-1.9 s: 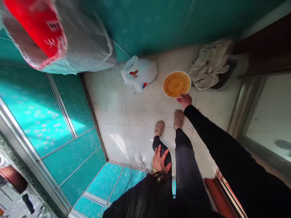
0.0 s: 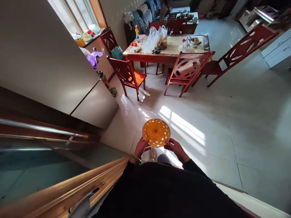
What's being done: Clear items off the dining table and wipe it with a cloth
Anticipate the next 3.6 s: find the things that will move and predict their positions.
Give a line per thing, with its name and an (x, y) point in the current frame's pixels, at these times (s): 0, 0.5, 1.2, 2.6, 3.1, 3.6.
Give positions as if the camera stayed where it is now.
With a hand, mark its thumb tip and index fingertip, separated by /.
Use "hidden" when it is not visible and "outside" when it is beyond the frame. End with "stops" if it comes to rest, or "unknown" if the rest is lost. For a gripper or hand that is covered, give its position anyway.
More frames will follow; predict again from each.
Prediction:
yellow perforated basket: (156, 133) (167, 94) (151, 66) (147, 57) (152, 52) (168, 47)
left hand: (150, 139)/(148, 137) (164, 97)/(159, 97) (150, 69)/(147, 69) (146, 57)/(144, 57) (150, 52)/(148, 54) (164, 49)/(162, 51)
right hand: (163, 141)/(165, 142) (173, 97)/(173, 100) (171, 52)/(171, 58) unknown

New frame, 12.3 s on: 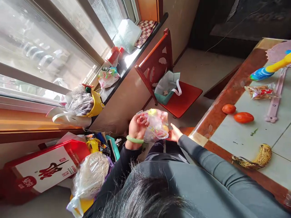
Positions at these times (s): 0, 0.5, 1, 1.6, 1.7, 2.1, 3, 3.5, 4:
clear bag of fruit and snacks: (156, 125) (154, 105) (156, 94) (167, 84) (170, 82) (171, 80) (172, 84) (171, 84) (174, 80)
teal tote bag: (167, 87) (167, 87) (172, 86) (199, 77) (201, 78) (196, 90) (195, 93) (198, 87) (204, 82)
small white toy figure: hidden (167, 90) (167, 90) (192, 79) (193, 80) (190, 92) (189, 92) (194, 87) (198, 82)
left hand: (142, 114)/(140, 115) (143, 100)/(140, 100) (147, 91)/(145, 90) (158, 79)/(157, 78) (161, 78)/(159, 77) (165, 77)/(164, 75) (166, 81)/(167, 80) (168, 80)/(169, 83) (171, 77)/(170, 80)
right hand: (170, 124)/(164, 128) (165, 98)/(166, 102) (179, 92)/(177, 92) (208, 90)/(208, 89) (210, 92)/(210, 91) (203, 104)/(203, 103) (199, 104)/(198, 107) (203, 99)/(202, 103) (207, 96)/(206, 102)

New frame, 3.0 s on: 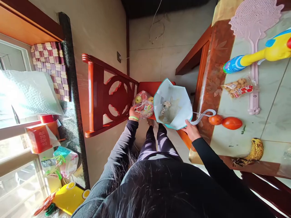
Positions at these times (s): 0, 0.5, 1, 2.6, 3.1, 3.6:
teal tote bag: (173, 105) (174, 106) (180, 108) (276, 176) (282, 181) (275, 181)
small white toy figure: (166, 105) (170, 105) (173, 107) hidden hidden hidden
left hand: (136, 106)/(136, 105) (138, 105)/(140, 106) (140, 109)/(140, 107) (230, 156)/(250, 169) (232, 160)/(250, 171) (227, 156)/(243, 163)
right hand: (183, 118)/(184, 118) (187, 121)/(187, 120) (193, 129)/(192, 125) unknown

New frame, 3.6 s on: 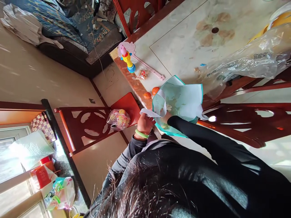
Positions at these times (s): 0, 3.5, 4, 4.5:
teal tote bag: (178, 107) (16, 148) (29, 144) (22, 144)
left hand: (147, 111)/(151, 109) (47, 164)/(32, 160) (74, 135)/(62, 136) (62, 135)/(41, 137)

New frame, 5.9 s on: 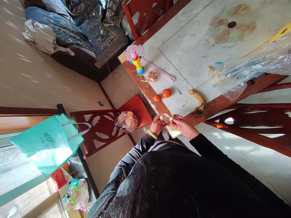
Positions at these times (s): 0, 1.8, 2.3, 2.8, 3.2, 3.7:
small white toy figure: (165, 119) (169, 129) (167, 126) (167, 121) stops
left hand: (166, 118)/(164, 114) (174, 125)/(173, 126) (169, 122)/(168, 122) (169, 117)/(166, 117) (169, 119)/(167, 118) (172, 119)/(168, 119)
right hand: (171, 119)/(172, 117) (171, 125)/(170, 124) (177, 119)/(177, 119) (172, 124)/(169, 122) (171, 125)/(169, 125) (171, 125)/(171, 125)

